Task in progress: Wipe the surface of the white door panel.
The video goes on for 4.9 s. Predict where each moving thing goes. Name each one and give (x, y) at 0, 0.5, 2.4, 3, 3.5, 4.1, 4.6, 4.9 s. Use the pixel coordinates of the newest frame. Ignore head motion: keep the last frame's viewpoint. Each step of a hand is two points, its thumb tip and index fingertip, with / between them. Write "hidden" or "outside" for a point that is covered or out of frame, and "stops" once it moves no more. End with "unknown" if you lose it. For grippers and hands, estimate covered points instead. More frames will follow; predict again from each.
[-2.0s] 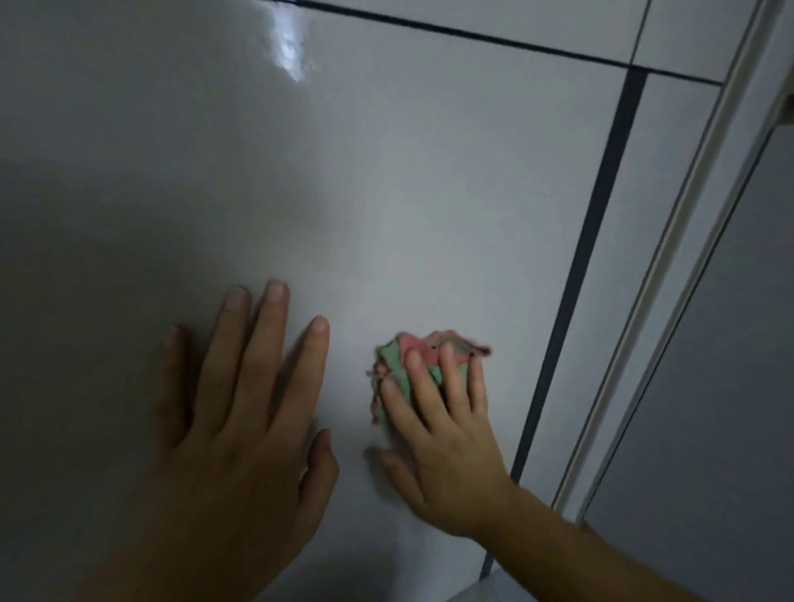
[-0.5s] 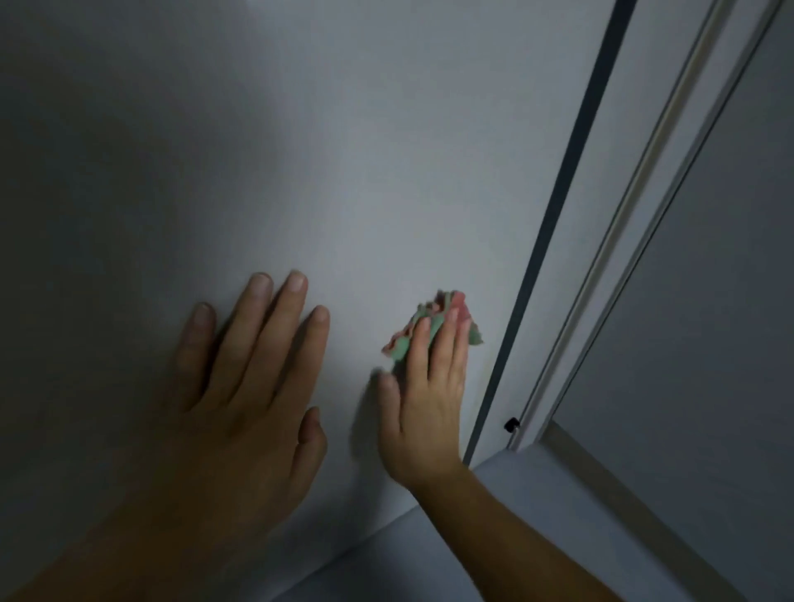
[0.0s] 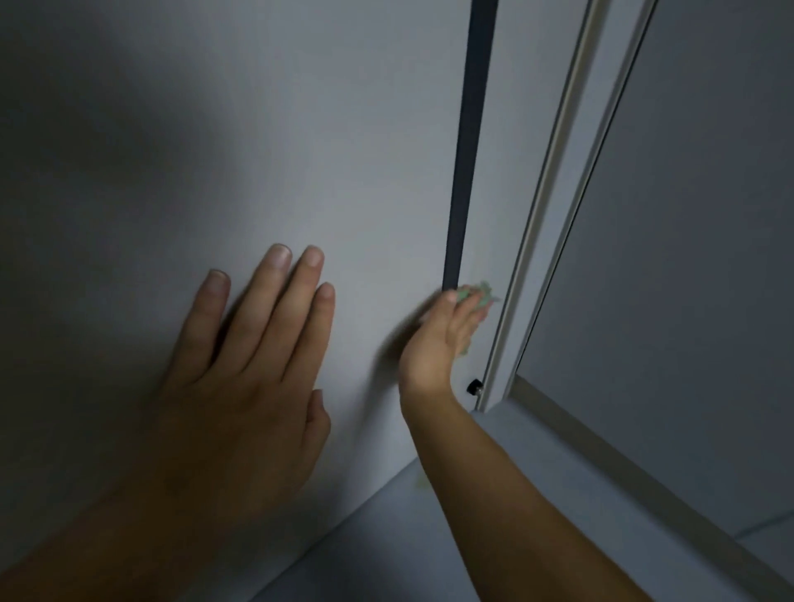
green and pink cleaning cloth: (471, 300) (490, 309) (457, 400) (433, 395) (348, 296) (372, 439) (395, 457) (426, 444)
left hand: (301, 380)/(308, 273) (331, 380)/(339, 287) (338, 429)/(354, 353) (247, 482)/(262, 387) (136, 517)/(143, 390) (151, 532)/(174, 422) (246, 515)/(265, 426) (277, 520)/(292, 433)
right hand: (455, 293)/(487, 286) (478, 291)/(497, 293) (454, 382)/(453, 387) (412, 388)/(424, 379) (293, 318)/(371, 272) (349, 440)/(383, 431) (410, 429)/(396, 443) (440, 413)/(429, 422)

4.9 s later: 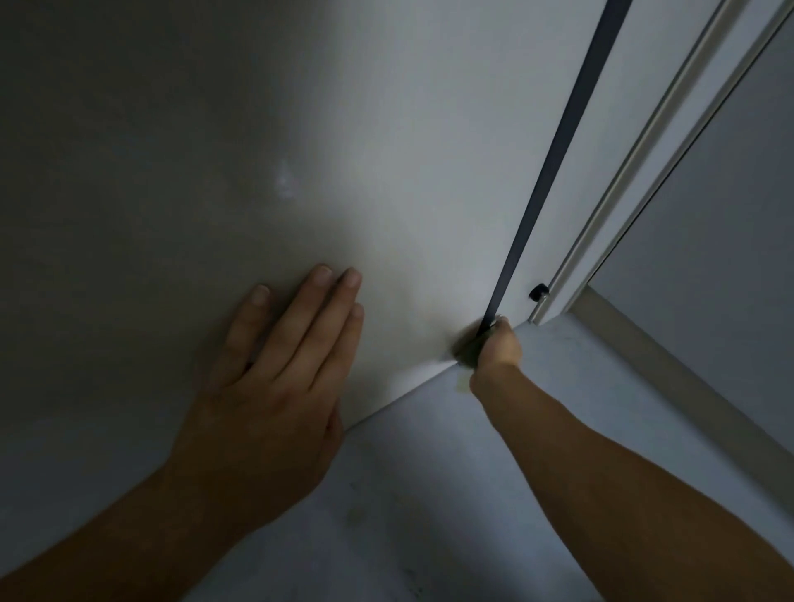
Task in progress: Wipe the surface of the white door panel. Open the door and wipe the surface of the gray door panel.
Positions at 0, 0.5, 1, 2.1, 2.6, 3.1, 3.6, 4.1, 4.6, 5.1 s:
green and pink cleaning cloth: (474, 348) (553, 356) hidden hidden hidden hidden hidden hidden hidden hidden
white and gray door with black handle: (323, 161) (323, 161) (323, 161) outside outside outside hidden hidden hidden hidden
left hand: (319, 392)/(340, 298) (476, 355)/(424, 316) unknown
right hand: (495, 316)/(480, 325) (545, 301)/(528, 326) unknown

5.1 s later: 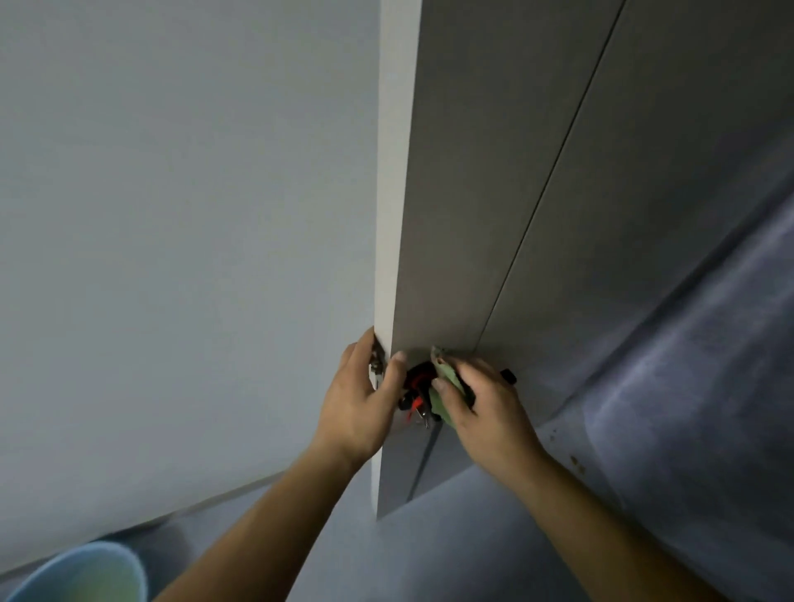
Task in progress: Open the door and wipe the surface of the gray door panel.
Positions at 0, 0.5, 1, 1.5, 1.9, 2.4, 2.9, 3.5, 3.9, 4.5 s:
green and pink cleaning cloth: (445, 387) (411, 327) (406, 334) (415, 333) (441, 327) (434, 353) (401, 364) (470, 324) (469, 316) (610, 67)
white and gray door with black handle: (546, 236) (542, 125) (550, 95) (486, 130) (507, 137) (489, 145) (446, 163) (456, 162) (601, 61) hidden
left hand: (398, 351)/(400, 329) (378, 296)/(370, 275) (371, 320)/(393, 321) (374, 329)/(386, 322) (383, 333)/(385, 325) (384, 332)/(386, 326) (388, 330)/(384, 332) (390, 319)/(383, 319) (396, 306)/(395, 299) (501, 40)/(492, 3)
right hand: (438, 379)/(434, 359) (409, 329)/(400, 317) (422, 341)/(404, 317) (427, 352)/(416, 312) (443, 329)/(441, 315) (452, 325)/(434, 328) (405, 321)/(385, 335) (470, 304)/(457, 301) (466, 307)/(452, 316) outside

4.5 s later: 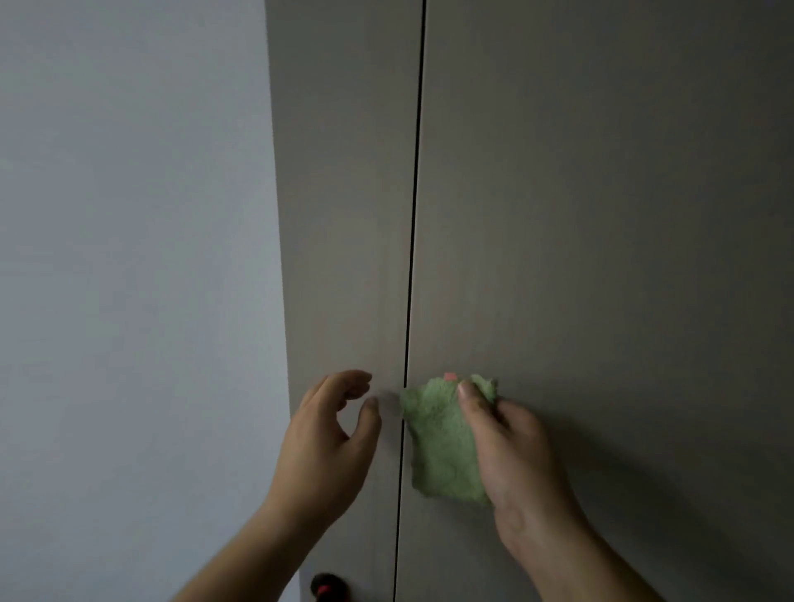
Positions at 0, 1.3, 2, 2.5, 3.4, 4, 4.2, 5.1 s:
green and pink cleaning cloth: (447, 437) outside outside outside outside outside outside outside
left hand: (370, 399)/(371, 374) outside outside outside outside outside outside outside
right hand: (454, 383)/(435, 387) outside outside outside outside outside outside outside

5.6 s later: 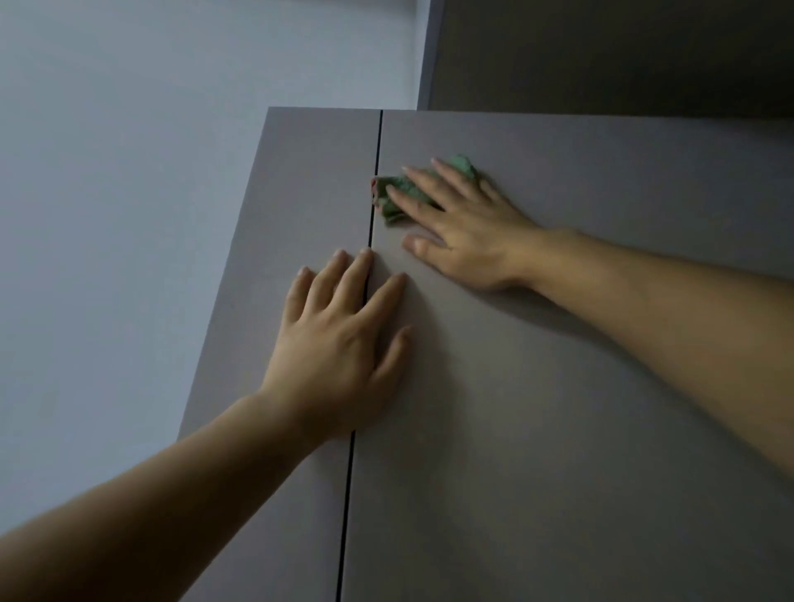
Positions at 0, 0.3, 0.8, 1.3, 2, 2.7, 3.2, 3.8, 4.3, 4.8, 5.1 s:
green and pink cleaning cloth: (422, 190) (458, 140) (457, 175) (510, 185) (569, 158) (641, 117) (657, 144) (673, 196) (750, 151) outside outside
left hand: (412, 326)/(405, 267) (409, 332)/(404, 268) (417, 327)/(408, 262) (493, 326)/(464, 261) (539, 330)/(496, 259) (622, 324)/(564, 271) (677, 334)/(616, 268) (686, 336)/(622, 269) outside/(708, 273) outside/(779, 286) outside/(782, 283)
right hand: (403, 235)/(391, 180) (421, 183)/(429, 136) (429, 223)/(427, 167) (495, 235)/(475, 177) (534, 201)/(525, 152) (601, 151)/(606, 111) (620, 183)/(613, 138) (659, 243)/(634, 184) (720, 191)/(712, 144) (782, 161)/(773, 123) outside

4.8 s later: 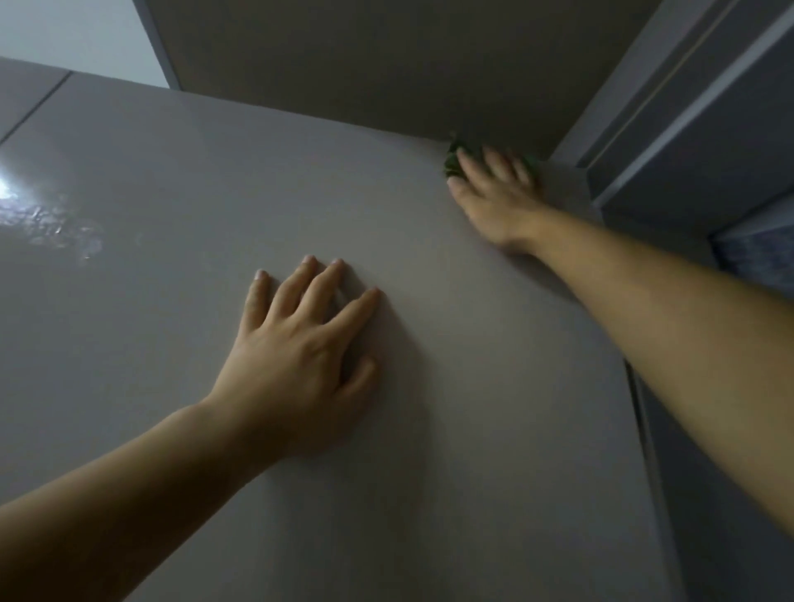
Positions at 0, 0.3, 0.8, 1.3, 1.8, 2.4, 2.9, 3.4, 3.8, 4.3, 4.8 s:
green and pink cleaning cloth: (486, 161) (488, 201) (562, 184) (561, 224) (452, 278) (381, 259) (345, 225) (267, 202) (152, 227) (87, 209) outside
left hand: (380, 355)/(376, 293) (386, 350)/(376, 290) (435, 362)/(417, 308) (429, 371)/(412, 310) (359, 379)/(345, 319) (291, 397)/(295, 319) (141, 396)/(165, 319) outside/(28, 329) outside outside outside
right hand: (448, 184)/(462, 151) (461, 232)/(469, 187) (528, 203)/(545, 174) (518, 258)/(534, 214) (415, 337)/(418, 267) (363, 299)/(358, 243) (309, 264)/(320, 214) (226, 238)/(248, 189) (112, 271)/(134, 213) (21, 253)/(53, 194) outside

